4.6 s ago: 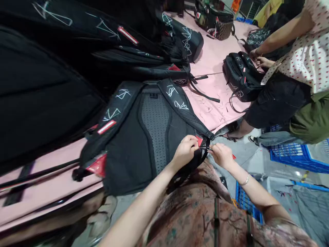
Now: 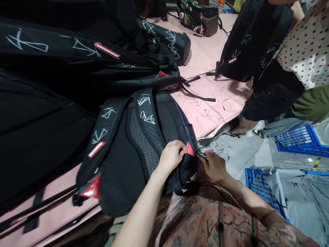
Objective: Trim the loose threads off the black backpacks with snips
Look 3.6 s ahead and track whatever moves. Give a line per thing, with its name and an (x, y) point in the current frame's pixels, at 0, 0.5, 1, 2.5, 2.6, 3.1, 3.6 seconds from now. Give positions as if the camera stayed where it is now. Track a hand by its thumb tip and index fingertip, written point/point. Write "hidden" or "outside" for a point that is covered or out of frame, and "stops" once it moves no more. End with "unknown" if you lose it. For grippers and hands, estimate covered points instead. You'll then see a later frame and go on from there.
black backpack with white scribbles: (140, 151) (141, 151) (141, 150) (146, 148) (146, 149) (137, 150) (139, 159)
left hand: (185, 150)/(186, 152) (186, 150)/(186, 152) (186, 150)/(187, 151) (191, 148)/(189, 152) (190, 148)/(190, 152) (174, 158)/(172, 165) (41, 212)/(66, 205)
right hand: (202, 158)/(204, 156) (201, 157)/(202, 156) (201, 158)/(199, 156) (201, 154)/(202, 153) (202, 153)/(202, 154) (207, 148)/(205, 151) (195, 163)/(198, 159)

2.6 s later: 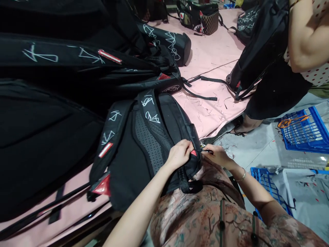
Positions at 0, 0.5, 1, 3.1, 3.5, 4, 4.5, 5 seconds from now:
black backpack with white scribbles: (148, 150) (138, 151) (143, 158) (142, 168) (146, 167) (150, 164) (150, 162) (151, 162)
thread snips with red tie: (208, 152) (211, 156) (203, 160) (168, 140) (169, 144) (168, 144) (167, 138) (168, 135)
left hand: (191, 147)/(191, 151) (174, 158)/(172, 165) (58, 207)/(80, 201) (63, 236)/(65, 229) (146, 151)/(152, 146) (148, 146)/(154, 144) (153, 143)/(157, 144) (152, 143)/(155, 144)
right hand: (203, 152)/(203, 153) (208, 147)/(207, 150) (197, 163)/(200, 159) (158, 154)/(167, 147) (158, 156)/(166, 150) (160, 156)/(165, 150) (169, 140)/(169, 137) (169, 135)/(170, 135)

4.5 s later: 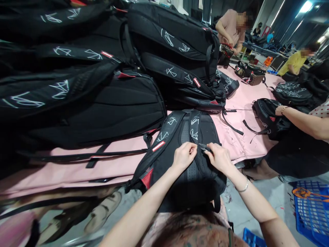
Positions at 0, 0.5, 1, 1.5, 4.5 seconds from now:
black backpack with white scribbles: (186, 161) (187, 161) (188, 162) (191, 160) (194, 177)
thread snips with red tie: (206, 149) (207, 147) (239, 133) (236, 138) (211, 165)
left hand: (195, 148)/(196, 149) (194, 147)/(195, 149) (195, 148)/(198, 143) (191, 132)/(192, 135) (143, 183)/(138, 166)
right hand: (207, 151)/(207, 149) (209, 148)/(208, 148) (232, 136)/(231, 140) (231, 140)/(232, 143) (188, 186)/(189, 175)

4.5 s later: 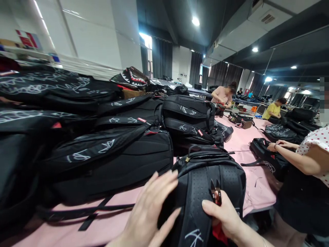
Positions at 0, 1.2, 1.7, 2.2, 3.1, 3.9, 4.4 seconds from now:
black backpack with white scribbles: (206, 202) (202, 199) (206, 205) (198, 198) (203, 203) (177, 219) (180, 217)
thread snips with red tie: (216, 193) (232, 235) (242, 174) (210, 202) (218, 172) (193, 174) (196, 177)
right hand: (203, 205)/(201, 205) outside/(231, 241) (231, 177)/(225, 185) (200, 201)/(211, 209) (225, 171)/(214, 168) (194, 176)/(190, 181) (199, 179)/(191, 184)

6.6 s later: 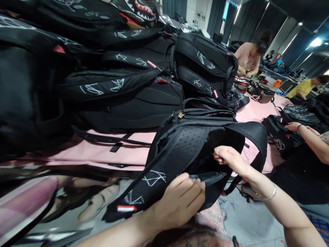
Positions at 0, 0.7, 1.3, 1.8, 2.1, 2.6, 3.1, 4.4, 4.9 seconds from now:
black backpack with white scribbles: (198, 168) (196, 169) (195, 171) (197, 168) (197, 166) (196, 165) (198, 164) (198, 162) (196, 153)
thread snips with red tie: hidden hidden (220, 162) (224, 181) (219, 187) (209, 180) (213, 159) (221, 144) (269, 184)
left hand: (199, 195)/(205, 190) (190, 170)/(192, 177) (194, 166)/(195, 174) (194, 188)/(191, 195) (201, 169)/(207, 169) (212, 148)/(210, 151) (198, 146)/(198, 153) (197, 164)/(198, 170) (195, 141)/(202, 140)

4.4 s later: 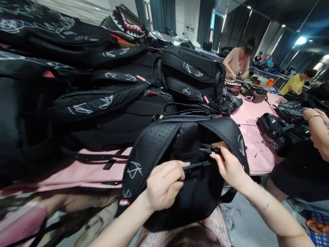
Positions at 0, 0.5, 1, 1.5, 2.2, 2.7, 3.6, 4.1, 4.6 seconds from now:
black backpack with white scribbles: (185, 172) (182, 162) (198, 151) (191, 156) (196, 156) (199, 149) (203, 142) (209, 139) (205, 140)
thread snips with red tie: (210, 150) (261, 186) (215, 175) (202, 188) (206, 179) (204, 212) (210, 206) (210, 198) (209, 194)
left hand: (182, 174)/(185, 180) (180, 150)/(188, 148) (161, 113)/(161, 108) (187, 160)/(170, 132) (193, 150)/(174, 128) (191, 155)/(173, 139) (189, 190)/(193, 192) (185, 187)/(187, 189) (183, 183)/(184, 188)
right hand: (213, 156)/(210, 149) (262, 184)/(253, 182) (213, 166)/(211, 159) (197, 176)/(194, 172) (207, 170)/(200, 170) (203, 194)/(196, 190) (208, 194)/(205, 194) (209, 184)/(206, 189) (207, 185)/(204, 190)

